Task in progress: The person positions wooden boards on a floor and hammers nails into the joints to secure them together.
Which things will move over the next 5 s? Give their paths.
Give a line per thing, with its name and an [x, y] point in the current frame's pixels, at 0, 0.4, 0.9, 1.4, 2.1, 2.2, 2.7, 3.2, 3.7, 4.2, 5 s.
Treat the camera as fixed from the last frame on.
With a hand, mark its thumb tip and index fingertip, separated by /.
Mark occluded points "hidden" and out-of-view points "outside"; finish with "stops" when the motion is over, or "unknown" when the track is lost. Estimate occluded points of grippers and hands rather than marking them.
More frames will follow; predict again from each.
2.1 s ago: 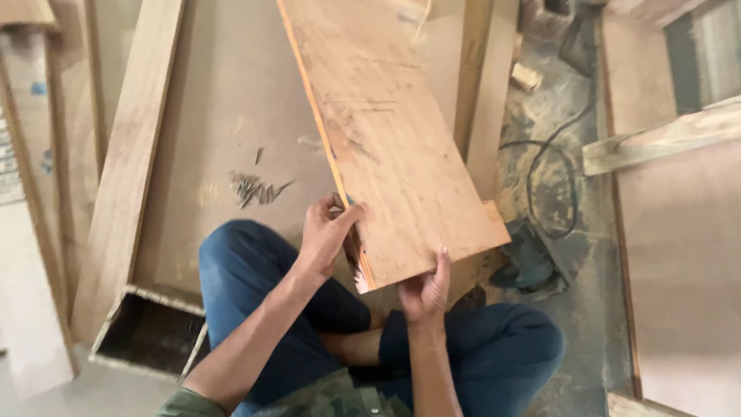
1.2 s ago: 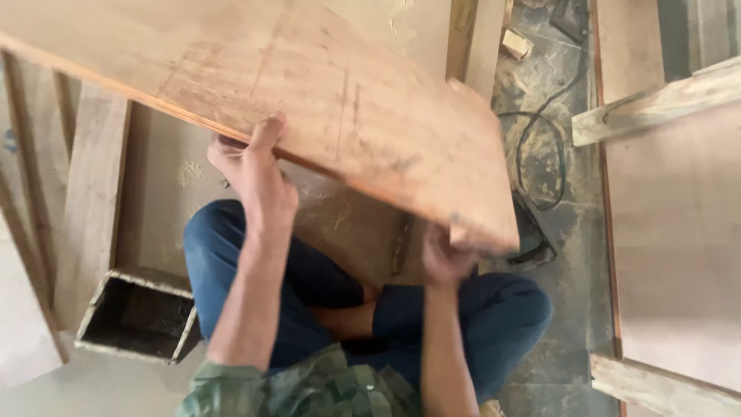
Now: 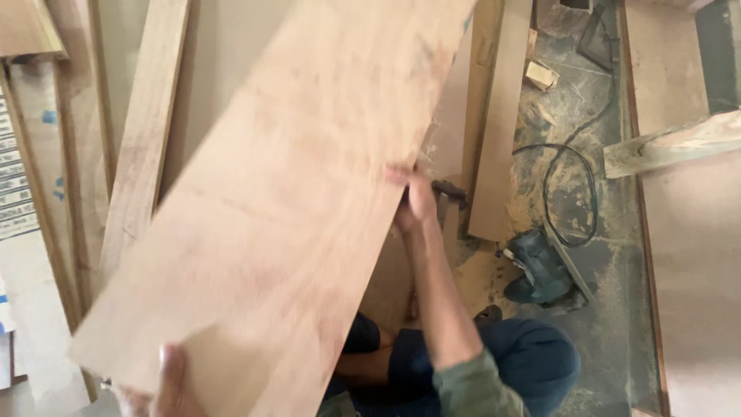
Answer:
wide plywood board: [295, 197] [329, 67] [336, 186] [332, 138] [388, 90] [388, 92] [401, 102] [392, 95] [414, 107] [432, 123] [371, 141]
short wooden block: hidden hidden hidden hidden [394, 149] [389, 151] [286, 176] [286, 145] [368, 181] [374, 210] [341, 170]
left hand: [173, 344]/[132, 320] [284, 139]/[253, 137] [285, 345]/[246, 313] [299, 225]/[259, 205] [343, 108]/[326, 92] [338, 109]/[323, 91] [348, 118]/[335, 102] [345, 117]/[330, 95] [343, 117]/[326, 99] [343, 120]/[332, 107] [323, 132]/[323, 136]
right hand: [385, 166]/[388, 151] [381, 110]/[386, 94] [391, 294]/[398, 266] [437, 187]/[424, 178] [402, 169]/[419, 136] [391, 184]/[424, 147] [306, 218]/[340, 190] [318, 149]/[317, 116] [364, 179]/[366, 164] [417, 198]/[381, 211] [436, 189]/[453, 172]

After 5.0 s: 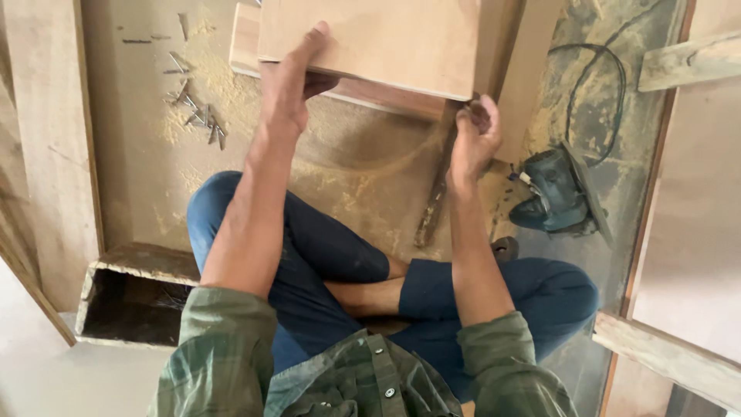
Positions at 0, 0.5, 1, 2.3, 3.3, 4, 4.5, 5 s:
wide plywood board: [376, 41] [389, 34] [373, 22] [395, 60] [393, 67] [380, 85] stops
short wooden block: [342, 89] [342, 89] [342, 107] [368, 99] [361, 99] [350, 98] stops
wooden-handled hammer: [440, 180] [440, 180] [440, 180] [440, 180] [440, 180] [440, 180] [512, 203] [542, 277]
left hand: [318, 33]/[313, 35] [316, 93]/[273, 56] [299, 113]/[279, 32] [328, 99]/[310, 20] [309, 84]/[302, 37] [327, 113]/[299, 44] [367, 215]/[337, 196] [432, 159]/[396, 142]
right hand: [455, 109]/[478, 88] [402, 136]/[448, 92] [419, 123]/[440, 98] [446, 114]/[462, 96] [455, 113]/[459, 93] [443, 137]/[473, 123] [487, 122]/[478, 131] unknown

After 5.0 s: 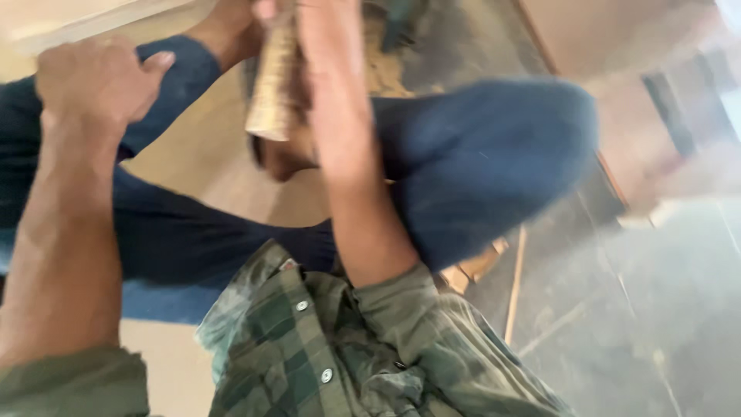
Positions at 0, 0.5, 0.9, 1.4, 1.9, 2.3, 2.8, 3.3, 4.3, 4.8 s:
wide plywood board: [81, 9] [81, 9] [81, 9] outside outside outside outside outside outside outside
short wooden block: [98, 25] [98, 25] [98, 25] [98, 25] [93, 23] [100, 17] [95, 27] [95, 23] outside outside
wooden-handled hammer: [213, 70] [211, 158] [212, 99] [255, 1] [271, 11] [271, 11] [271, 11] [271, 11] [289, 12] outside
left hand: [164, 54]/[118, 63] [176, 271]/[125, 259] [265, 215]/[239, 197] [43, 49]/outside [35, 44]/outside [45, 43]/outside [47, 57]/outside [45, 42]/[6, 10] unknown

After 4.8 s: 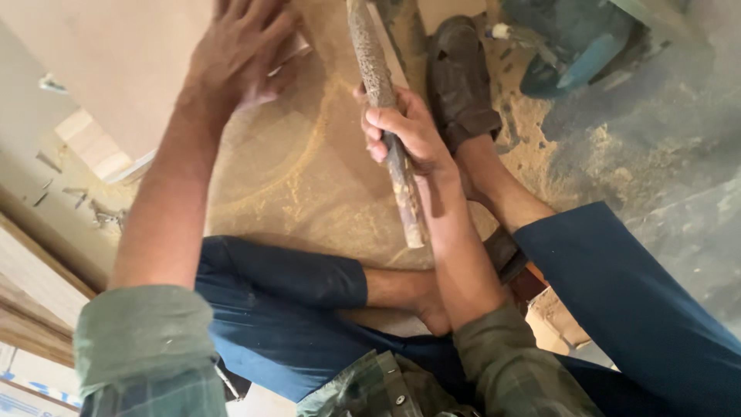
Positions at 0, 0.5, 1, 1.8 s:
wide plywood board: [127, 58] [133, 44] [130, 46] [123, 85]
wooden-handled hammer: [382, 110] [380, 120] [369, 125] [349, 132]
left hand: [294, 67]/[290, 21] [280, 73]/[281, 20] [284, 69]/[282, 23] [290, 71]/[289, 24]
right hand: [358, 112]/[347, 89] [355, 85]/[344, 103] [348, 93]/[340, 110] [336, 94]/[331, 111]

